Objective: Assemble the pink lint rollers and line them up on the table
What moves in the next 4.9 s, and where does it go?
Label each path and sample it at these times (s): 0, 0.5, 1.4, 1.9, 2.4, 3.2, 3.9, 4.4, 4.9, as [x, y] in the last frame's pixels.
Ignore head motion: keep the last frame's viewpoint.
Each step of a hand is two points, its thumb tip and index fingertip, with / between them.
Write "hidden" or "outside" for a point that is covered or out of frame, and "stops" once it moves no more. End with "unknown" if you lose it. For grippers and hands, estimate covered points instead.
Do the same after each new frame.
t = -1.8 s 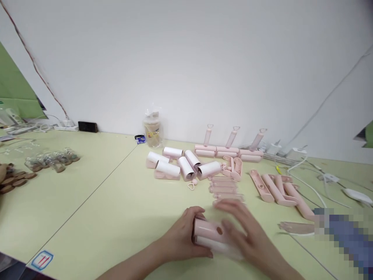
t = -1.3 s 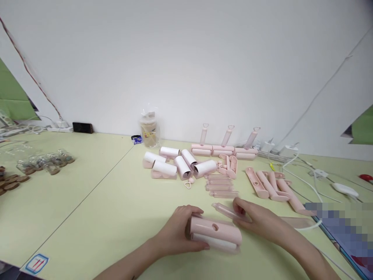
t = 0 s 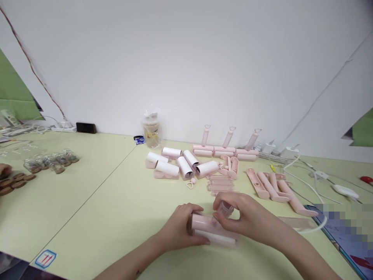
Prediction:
pink lint roller head with clear cover: [214, 229] [204, 227] [214, 231] [213, 231] [213, 230] [209, 228] [212, 233] stops
translucent pink handle: [224, 212] [208, 209] [214, 214] [212, 214] [213, 211] hidden hidden hidden hidden
pink heart-loop handle cap: [191, 184] [191, 184] [217, 193] [216, 194] [217, 193] [216, 196] [217, 193] [219, 197] [220, 196]
left hand: [208, 247]/[202, 213] [195, 244]/[196, 214] [194, 185]/[224, 197] [196, 187]/[222, 197] [205, 185]/[222, 203] [220, 196]/[215, 203] [208, 190]/[219, 205] [219, 193]/[219, 199] unknown
right hand: [218, 213]/[221, 217] [200, 182]/[195, 182] [212, 197]/[209, 203] [212, 196]/[212, 208] [210, 195]/[214, 213] [210, 201]/[202, 205] [207, 190]/[198, 198] [203, 198]/[189, 201] [204, 199]/[196, 209]

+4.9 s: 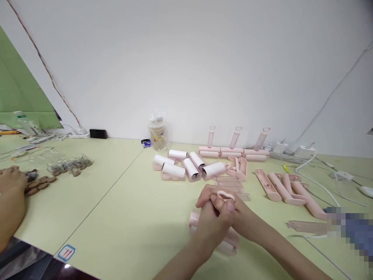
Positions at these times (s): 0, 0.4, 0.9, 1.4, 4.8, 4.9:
pink lint roller head with clear cover: [219, 235] [219, 236] [217, 234] [215, 233] [190, 148] [190, 148]
translucent pink handle: hidden hidden [218, 216] [215, 215] [190, 136] [190, 136]
pink heart-loop handle cap: [225, 197] [226, 200] [219, 197] [214, 195] [190, 126] [190, 126]
white adhesive roll: [174, 170] [174, 170] [174, 170] [174, 170] [218, 219] [216, 217]
clear pink roller cover: [173, 177] [173, 177] [173, 177] [173, 177] [221, 232] [219, 231]
right hand: [210, 200]/[202, 209] [213, 204]/[206, 211] [213, 202]/[205, 192] [211, 204]/[209, 206] unknown

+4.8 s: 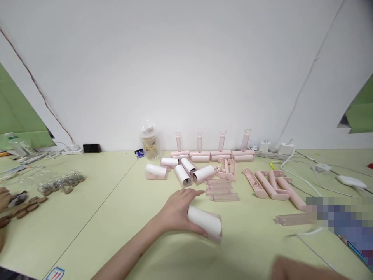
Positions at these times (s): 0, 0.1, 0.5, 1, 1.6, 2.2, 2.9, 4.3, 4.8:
white adhesive roll: [205, 221] [203, 219] [201, 214] [214, 208] [213, 208] [213, 208] [212, 207] [200, 203] [204, 209]
clear pink roller cover: [205, 233] [204, 232] [193, 223] [181, 192] [188, 241] [176, 202] [180, 197] stops
round pink end cap: hidden hidden hidden [173, 194] [185, 233] [218, 201] [214, 198] [188, 185] hidden
round pink end cap: hidden hidden hidden [187, 196] [196, 250] [213, 227] [231, 202] [227, 194] [210, 205]
left hand: [206, 237]/[204, 193] [202, 241]/[197, 188] [201, 231]/[196, 210] [178, 198]/[171, 180] [189, 209]/[182, 215] [167, 184]/[169, 184] [214, 223]/[205, 190] [188, 188]/[195, 187] [196, 200]/[205, 201]

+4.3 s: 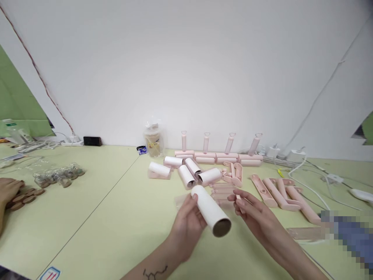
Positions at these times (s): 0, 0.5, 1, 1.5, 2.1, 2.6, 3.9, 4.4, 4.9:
white adhesive roll: [210, 210] [212, 216] [209, 216] [213, 233] [209, 237] [206, 232] [203, 229] [204, 232] [208, 237]
round pink end cap: [197, 189] hidden hidden hidden [211, 207] hidden hidden hidden hidden
round pink end cap: [239, 202] [222, 214] [214, 220] [216, 250] [208, 262] [205, 259] [207, 257] [208, 261] [210, 267]
pink roller housing: [238, 173] [238, 173] [238, 173] [238, 173] [238, 173] [238, 173] [227, 231] [220, 239] [219, 238]
left hand: [197, 193]/[203, 192] [203, 205]/[212, 207] [201, 205]/[211, 205] [205, 212]/[218, 225] [204, 204]/[222, 219] [198, 202]/[215, 233] [192, 202]/[214, 228] [194, 204]/[225, 223] unknown
right hand: [236, 199]/[234, 193] [229, 226]/[217, 205] [221, 235]/[208, 218] [216, 253]/[214, 202] [217, 262]/[209, 215] [218, 218]/[219, 190] [223, 221]/[223, 202] [214, 233]/[218, 208] [216, 230]/[219, 210]

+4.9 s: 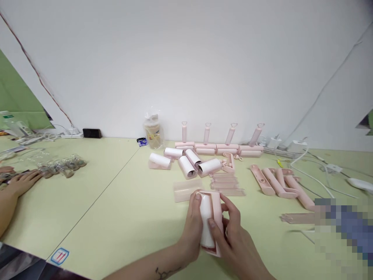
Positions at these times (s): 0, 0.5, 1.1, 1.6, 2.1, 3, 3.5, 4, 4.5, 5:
white adhesive roll: [207, 222] [210, 216] [210, 228] [210, 229] [210, 220] [236, 198] [220, 218] [219, 222] [215, 226] [221, 229]
clear pink roller cover: [188, 191] [188, 191] [188, 191] [188, 191] [188, 191] [189, 190] [223, 232] [220, 230] [217, 230] [220, 234]
pink roller housing: [217, 222] [218, 226] [218, 243] [220, 239] [223, 218] [239, 184] [225, 207] [224, 213] [218, 217] [221, 218]
right hand: [215, 216]/[218, 197] [225, 222]/[219, 217] [228, 239]/[227, 244] [226, 242]/[224, 235] [223, 230]/[222, 217] [243, 190]/[241, 185] [227, 210]/[225, 205] [225, 218]/[222, 213] [223, 222]/[222, 222] [231, 201]/[227, 198]

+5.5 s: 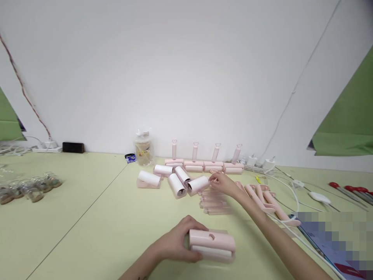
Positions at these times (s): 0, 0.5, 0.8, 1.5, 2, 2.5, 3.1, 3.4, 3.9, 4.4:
translucent pink handle: [217, 211] [212, 206] [220, 219] [220, 226] [215, 226] [215, 224] [217, 226] stops
pink heart-loop handle cap: hidden hidden hidden hidden hidden hidden hidden hidden [213, 181] [225, 178]
left hand: [198, 264]/[207, 234] [200, 265]/[208, 234] [201, 264]/[209, 234] [200, 263]/[209, 232] [200, 263]/[208, 232] [201, 263]/[208, 233] [200, 267]/[204, 224] [198, 266]/[205, 232] [197, 268]/[205, 232] [200, 211]/[208, 201]
right hand: [208, 181]/[209, 181] [222, 212]/[219, 209] [224, 221]/[216, 214] [231, 228]/[223, 228] [219, 224]/[225, 234] [212, 218]/[224, 226] [216, 205]/[213, 202] [214, 173]/[214, 172] [207, 175]/[206, 173] [221, 179]/[216, 177]

